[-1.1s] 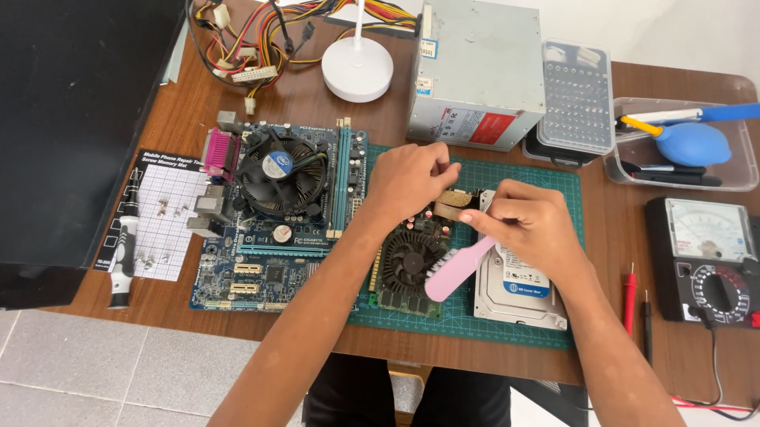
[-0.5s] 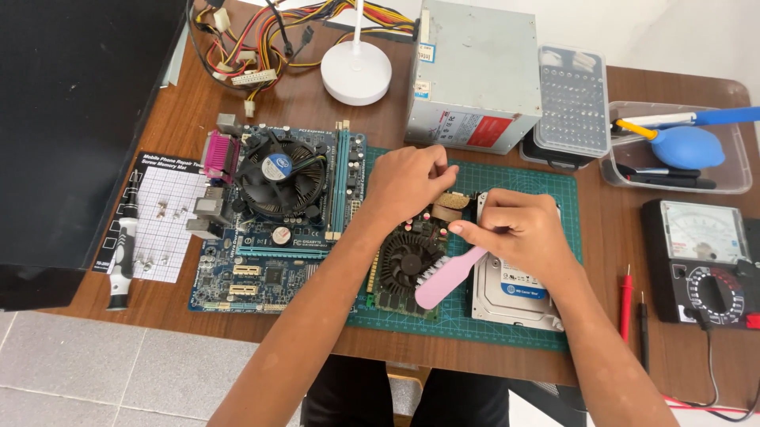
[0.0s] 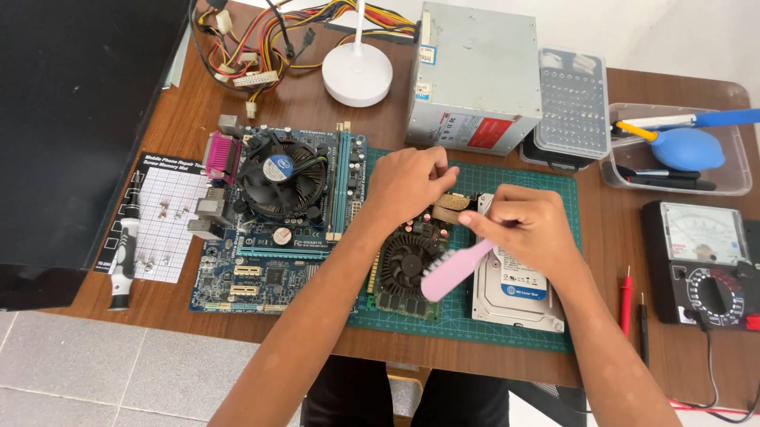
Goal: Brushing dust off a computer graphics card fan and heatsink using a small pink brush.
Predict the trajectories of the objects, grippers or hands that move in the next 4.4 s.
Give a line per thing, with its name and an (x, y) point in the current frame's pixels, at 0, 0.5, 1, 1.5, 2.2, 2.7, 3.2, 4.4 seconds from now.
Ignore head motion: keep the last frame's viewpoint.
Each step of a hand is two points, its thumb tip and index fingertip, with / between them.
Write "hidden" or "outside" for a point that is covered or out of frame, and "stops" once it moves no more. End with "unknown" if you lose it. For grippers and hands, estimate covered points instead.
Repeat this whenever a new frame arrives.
small pink brush: (457, 269) (457, 250) (460, 238) (451, 234) (455, 243) (452, 248) (447, 242) (453, 246)
right hand: (467, 213)/(507, 242) (461, 244)/(466, 224) (482, 248)/(466, 225) (473, 240)/(457, 223) (465, 233)/(461, 233) (466, 235)/(460, 235) (475, 231)/(462, 225) (479, 220)/(470, 191)

